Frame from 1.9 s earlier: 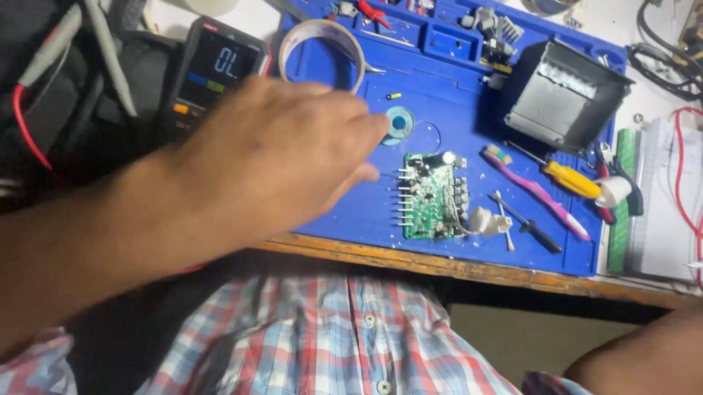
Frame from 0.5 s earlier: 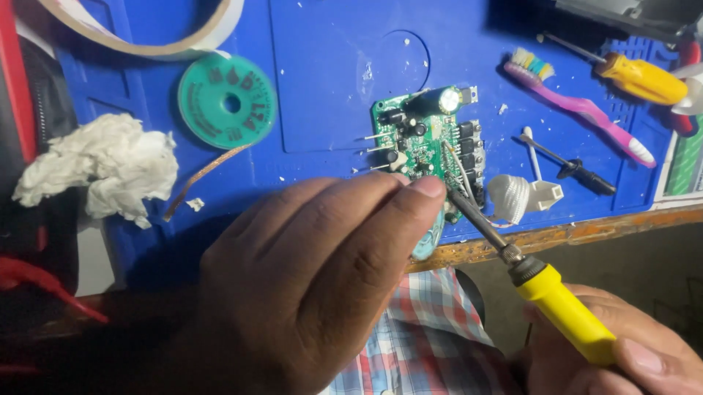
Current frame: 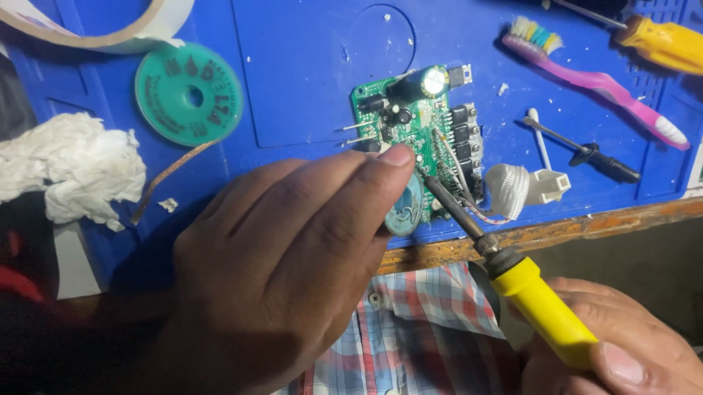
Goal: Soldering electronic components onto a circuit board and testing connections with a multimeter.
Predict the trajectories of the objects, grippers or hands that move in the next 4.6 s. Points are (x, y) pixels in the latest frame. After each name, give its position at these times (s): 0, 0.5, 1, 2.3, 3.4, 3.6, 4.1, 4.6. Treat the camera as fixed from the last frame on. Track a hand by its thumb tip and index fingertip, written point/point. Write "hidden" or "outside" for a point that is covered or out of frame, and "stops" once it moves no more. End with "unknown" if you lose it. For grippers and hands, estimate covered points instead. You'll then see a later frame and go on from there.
yellow-handled soldering iron: (518, 279) (514, 274) (512, 279) (498, 288) (498, 287) (498, 287) (494, 286) (481, 291)
left hand: (382, 200)/(399, 159) (392, 199)/(403, 154) (387, 201)/(394, 152) (383, 225)/(389, 159) (387, 220)/(395, 157) (399, 220)/(406, 156) (395, 210)/(405, 157) (392, 215)/(387, 165)
right hand: (603, 340)/(524, 320) (592, 334)/(516, 314) (580, 332)/(534, 339) (529, 369)/(508, 369) (539, 365)/(514, 376) (537, 365)/(509, 378) (538, 361)/(513, 376) (505, 366)/(495, 342)

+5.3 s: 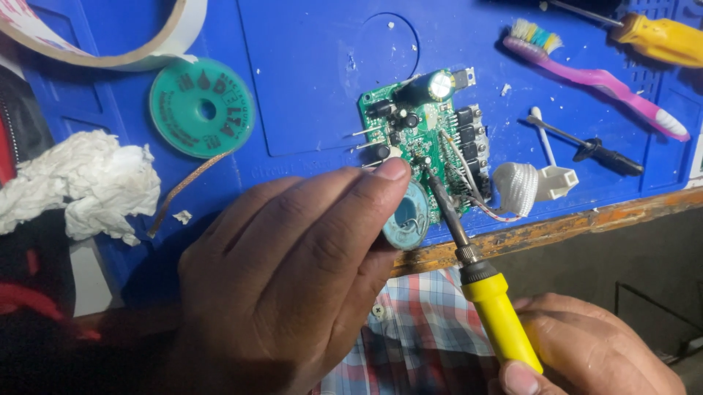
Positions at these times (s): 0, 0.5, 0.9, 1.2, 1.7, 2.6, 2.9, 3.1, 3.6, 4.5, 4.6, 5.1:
yellow-handled soldering iron: (487, 290) (514, 282) (520, 277) (522, 276) (527, 274) (526, 274) (524, 273) (524, 272) (519, 274) (515, 275) (514, 275) (509, 279)
right hand: (506, 362)/(504, 344) (567, 353)/(533, 364) (594, 347)/(525, 348) (594, 338)/(528, 329) (579, 327)/(542, 342) (582, 323)/(539, 343) (577, 325)/(540, 351) (582, 328)/(541, 342) (576, 338)/(555, 367) (565, 365)/(567, 334) (551, 378)/(570, 334) (564, 358)/(551, 326)

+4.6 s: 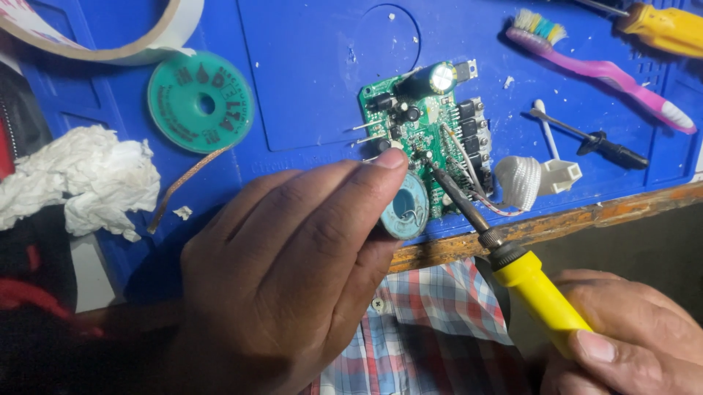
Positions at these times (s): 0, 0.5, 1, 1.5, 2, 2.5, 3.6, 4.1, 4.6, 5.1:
right hand: (557, 374)/(577, 331) (570, 354)/(557, 322) (569, 344)/(551, 316) (569, 342)/(553, 333) (575, 353)/(557, 314) (571, 342)/(550, 328) (573, 341)/(549, 379) (571, 340)/(549, 383) (563, 347)/(542, 386) (565, 349)/(539, 381)

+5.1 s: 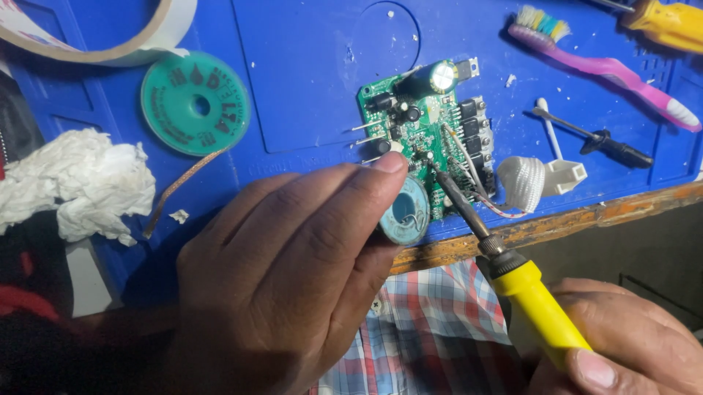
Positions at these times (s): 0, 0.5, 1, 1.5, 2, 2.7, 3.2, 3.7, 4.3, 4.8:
yellow-handled soldering iron: (517, 280) (514, 278) (510, 283) (499, 283) (504, 278) (504, 284) (505, 287) (505, 286) (506, 284) (498, 284)
small light-blue solder spool: (404, 211) (403, 208) (401, 207) (401, 209) (401, 204) (405, 204) (406, 204) (405, 203) (417, 200) (429, 191)
left hand: (409, 224)/(388, 163) (406, 224)/(387, 161) (400, 227)/(387, 161) (395, 240)/(386, 162) (398, 235)/(385, 159) (403, 229)/(389, 158) (403, 229)/(389, 158) (406, 224)/(391, 157) (415, 220)/(404, 155) (434, 215)/(418, 145)
right hand: (564, 349)/(539, 381) (559, 345)/(542, 372) (560, 355)/(535, 379) (546, 363)/(526, 381) (544, 345)/(564, 380) (540, 350)/(561, 379) (550, 356)/(543, 380) (551, 351)/(567, 386) (552, 350)/(566, 386) (536, 351)/(548, 387)

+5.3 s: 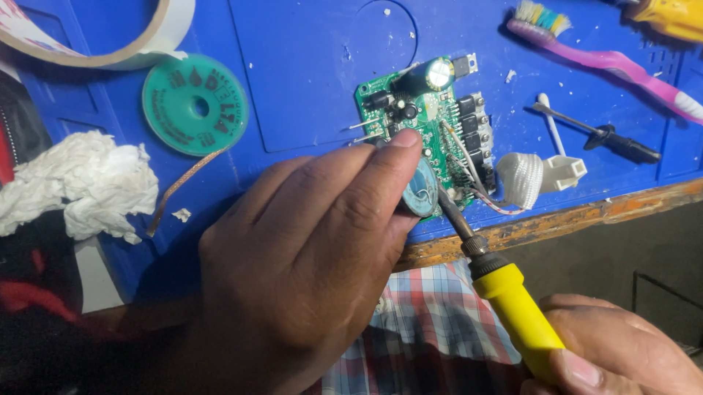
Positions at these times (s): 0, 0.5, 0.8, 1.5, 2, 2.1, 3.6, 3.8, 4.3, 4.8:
yellow-handled soldering iron: (500, 282) (498, 282) (496, 282) (494, 283) (494, 282) (494, 282) (498, 281) (504, 287) (595, 286) (611, 310)
small light-blue solder spool: (421, 188) (425, 184) (425, 182) (410, 190) (409, 189) (409, 189) (405, 192) (405, 192) (375, 210) (300, 206)
crumpled white tissue: (86, 184) (86, 184) (86, 184) (86, 184) (86, 184) (86, 184) (86, 184) (86, 184) (86, 184) (76, 160)
left hand: (427, 215)/(407, 142) (414, 201)/(413, 132) (415, 194)/(415, 129) (408, 216)/(395, 145) (403, 213)/(391, 146) (403, 215)/(391, 146) (399, 216)/(386, 146) (399, 217)/(386, 148) (346, 237)/(337, 200) (116, 190)/(98, 167)
right hand: (547, 349)/(553, 384) (542, 349)/(551, 383) (541, 350)/(544, 384) (536, 354)/(529, 384) (538, 354)/(526, 387) (537, 355)/(525, 385) (549, 353)/(543, 387) (556, 358)/(544, 384) (567, 290)/(565, 280) outside/(667, 390)

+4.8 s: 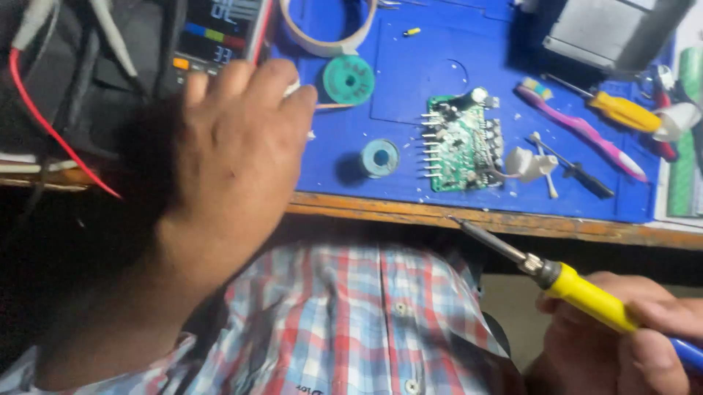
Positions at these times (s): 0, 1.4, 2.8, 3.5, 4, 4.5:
yellow-handled soldering iron: (571, 287) (550, 329) (583, 277) (536, 280) (524, 256) (524, 256)
crumpled white tissue: (292, 90) (425, 294) (289, 75) stops
green circuit board: (461, 143) (461, 143) (463, 143) (459, 170) stops
left hand: (303, 109)/(307, 92) (413, 315)/(422, 293) (434, 127)/(458, 93) (456, 222)/(445, 113) (466, 219)/(441, 114) (464, 218)/(439, 115)
right hand: (618, 376)/(610, 350) (613, 355)/(599, 328) (665, 298)/(615, 273) (553, 287)/(555, 315) (526, 296)/(555, 258) (523, 294)/(552, 263)

